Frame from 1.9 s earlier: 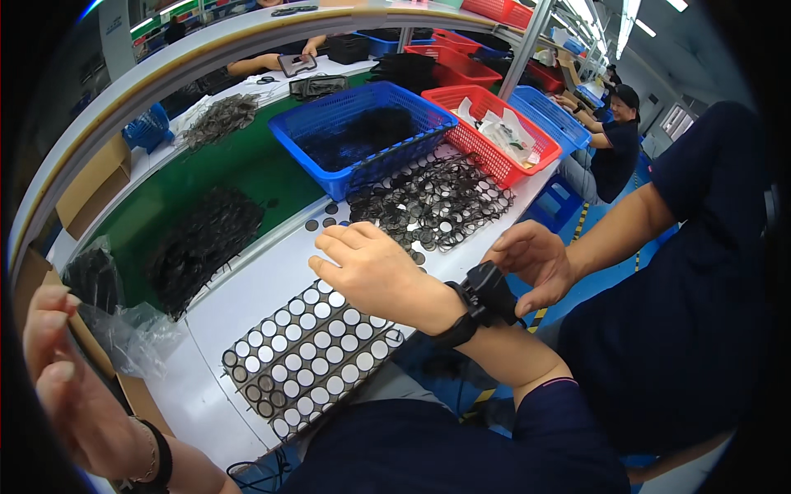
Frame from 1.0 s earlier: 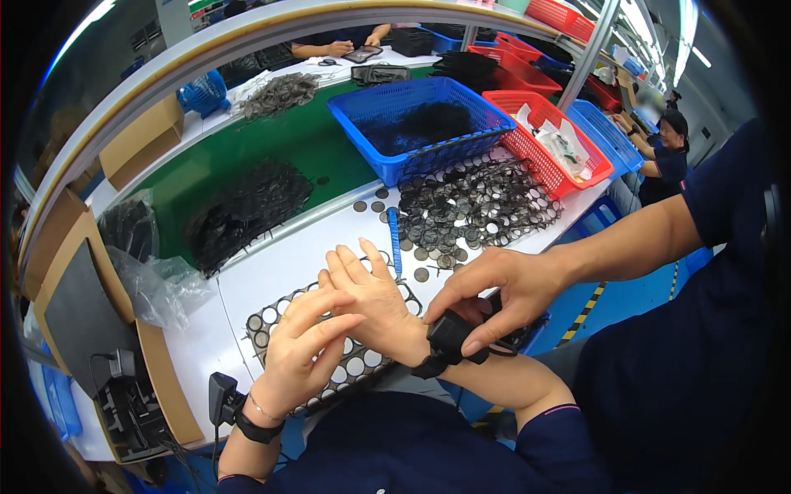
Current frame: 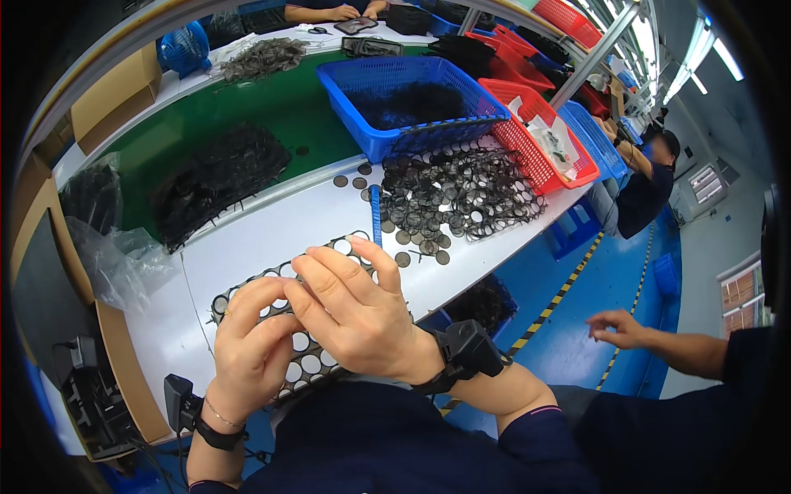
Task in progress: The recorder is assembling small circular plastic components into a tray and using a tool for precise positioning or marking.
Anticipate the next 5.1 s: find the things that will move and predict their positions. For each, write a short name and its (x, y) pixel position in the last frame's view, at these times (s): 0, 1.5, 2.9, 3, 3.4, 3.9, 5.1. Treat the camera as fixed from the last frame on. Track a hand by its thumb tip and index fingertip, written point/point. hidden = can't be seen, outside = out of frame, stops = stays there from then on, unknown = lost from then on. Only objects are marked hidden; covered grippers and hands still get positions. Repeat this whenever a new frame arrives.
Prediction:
blue tweezers: (376, 212) (376, 212) (377, 207) (376, 209) (382, 203) (349, 232) (418, 295)
left hand: (281, 336)/(297, 323) (232, 297)/(232, 289) (266, 329)/(256, 303) (266, 332)/(256, 305) (269, 328)/(260, 304) (269, 336)/(258, 309) (235, 363)/(233, 340)
right hand: (306, 309)/(300, 281) (319, 259)/(314, 235) (372, 240)/(384, 230) (373, 240)/(384, 230) (393, 233)/(402, 222) (369, 255)/(373, 250) (385, 272)/(383, 273)

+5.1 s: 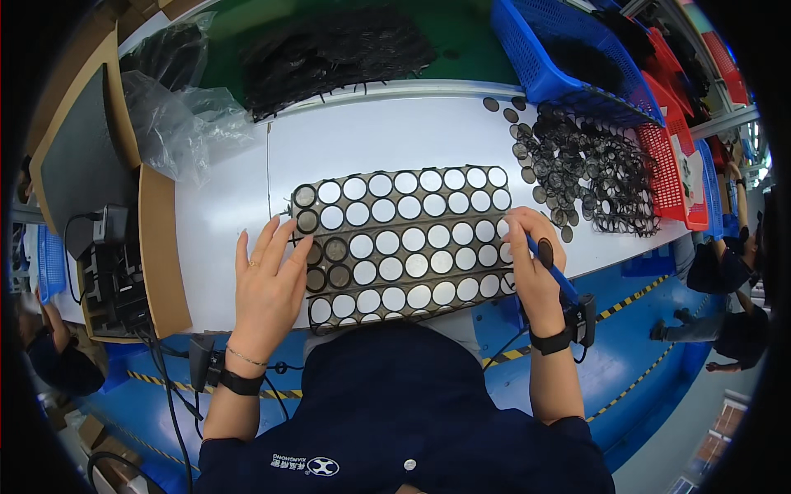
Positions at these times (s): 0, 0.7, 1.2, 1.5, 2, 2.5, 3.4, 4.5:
blue tweezers: (552, 272) (615, 253) (646, 265) (632, 269) (562, 304) (522, 289) (278, 322) (541, 233)
left hand: (298, 266)/(306, 239) (499, 224)/(499, 201) (553, 152)/(575, 137) (444, 153)/(444, 156) (314, 232)/(308, 200) (314, 278)/(297, 245) (330, 307)/(339, 290) (331, 305)/(339, 286)
right hand: (516, 225)/(511, 225) (471, 236)/(467, 256) (549, 239)/(537, 258) (533, 240)/(522, 256) (471, 234)/(463, 223) (473, 243)/(469, 230) (368, 299)/(359, 283) (545, 194)/(545, 173)

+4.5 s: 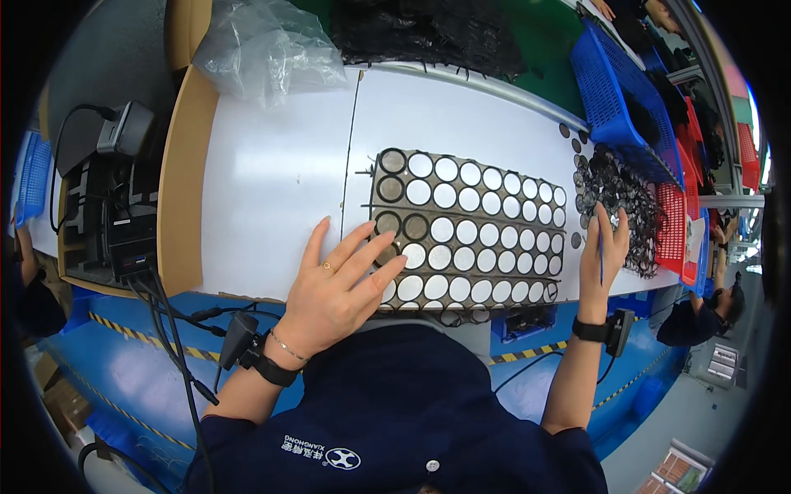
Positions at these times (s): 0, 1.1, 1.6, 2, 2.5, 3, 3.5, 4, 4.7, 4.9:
blue tweezers: (601, 253) (443, 305) (489, 287) (450, 296) (450, 296) (449, 306) (543, 259) (451, 262) (448, 292) (591, 237)
left hand: (377, 283)/(396, 265) (383, 281)/(395, 254) (362, 284)/(372, 271) (360, 285)/(372, 272) unknown
right hand: (588, 219)/(593, 202) (417, 255)/(411, 235) (443, 263)/(440, 245) (396, 281)/(393, 263) (395, 281)/(392, 263) (396, 284)/(392, 267) (498, 231)/(497, 214) (399, 249)/(396, 233) (439, 226)/(436, 206) (568, 198)/(571, 182)

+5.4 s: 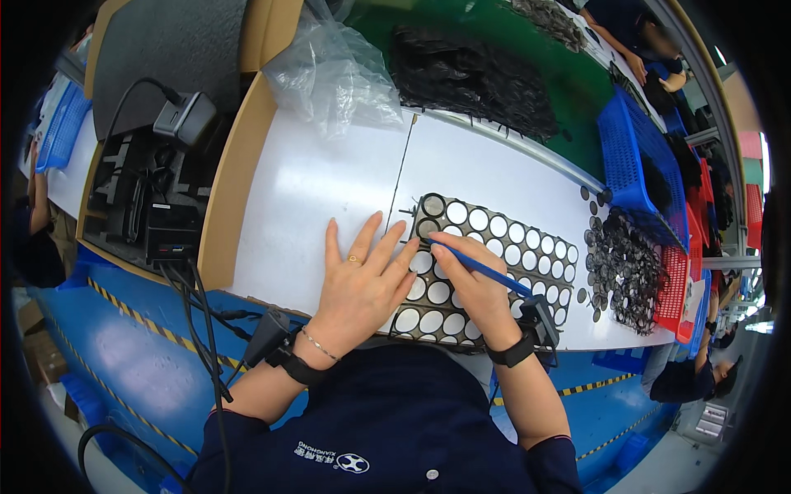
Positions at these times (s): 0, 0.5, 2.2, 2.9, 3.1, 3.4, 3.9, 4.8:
blue tweezers: (482, 268) (475, 275) (489, 236) (570, 248) (622, 289) (576, 355) (562, 361) (567, 342)
left hand: (407, 276)/(413, 243) (406, 276)/(413, 243) (410, 219)/(417, 195) (405, 225)/(416, 196) (389, 212)/(395, 177) (469, 289)/(489, 263) (516, 339)/(538, 319) (518, 332)/(540, 306)
right hand: (435, 251)/(433, 236) (430, 254)/(430, 237) (440, 219)/(436, 206) (553, 211)/(556, 195) (612, 256)/(616, 244) (565, 324)/(572, 312) (544, 333)/(550, 323) (551, 315)/(553, 303)

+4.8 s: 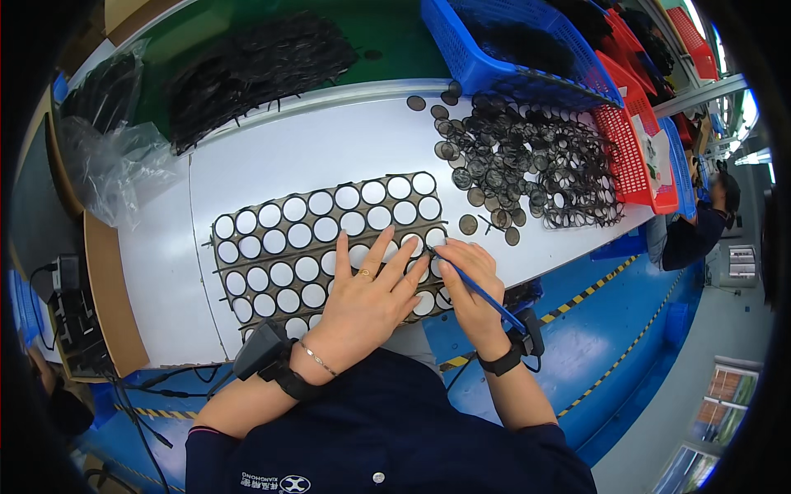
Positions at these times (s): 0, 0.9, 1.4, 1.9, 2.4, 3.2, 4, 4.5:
blue tweezers: (480, 289) (498, 260) (480, 258) (525, 223) (478, 225) (509, 203) (443, 241) (436, 163)
left hand: (413, 299)/(423, 261) (416, 283)/(422, 241) (413, 284)/(420, 239) (411, 283)/(417, 242) (410, 256)/(410, 209) (407, 255)/(408, 210) (357, 260)/(364, 221) (438, 291)/(443, 270)
right hand: (441, 266)/(439, 251) (458, 231)/(453, 215) (437, 237)/(432, 221) (486, 192)/(487, 172) (433, 208)/(429, 196) (476, 177)/(476, 160) (412, 208)/(411, 192) (396, 143)/(393, 134)

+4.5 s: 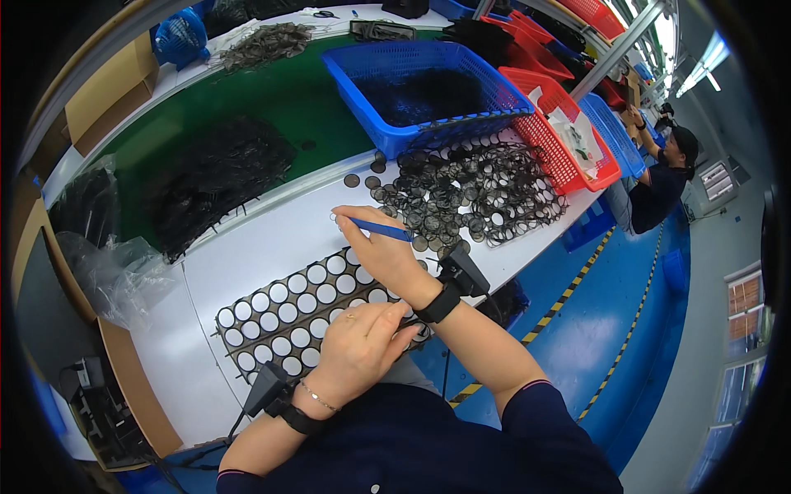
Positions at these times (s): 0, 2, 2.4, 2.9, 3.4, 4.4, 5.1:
blue tweezers: (377, 227) (424, 241) (410, 266) (407, 268) (454, 242) (424, 295) (402, 328)
left hand: (406, 328)/(403, 310) (328, 320)/(332, 305) (360, 310)/(353, 276) (357, 312)/(350, 278) (366, 307)/(360, 271) (368, 330)/(366, 295) (367, 330)/(365, 296)
right hand: (340, 221)/(337, 214) (367, 241)/(360, 230) (369, 264)/(363, 254) (367, 268)/(361, 260) (423, 229)/(420, 214) (380, 289)/(375, 278) (381, 287)/(373, 271)

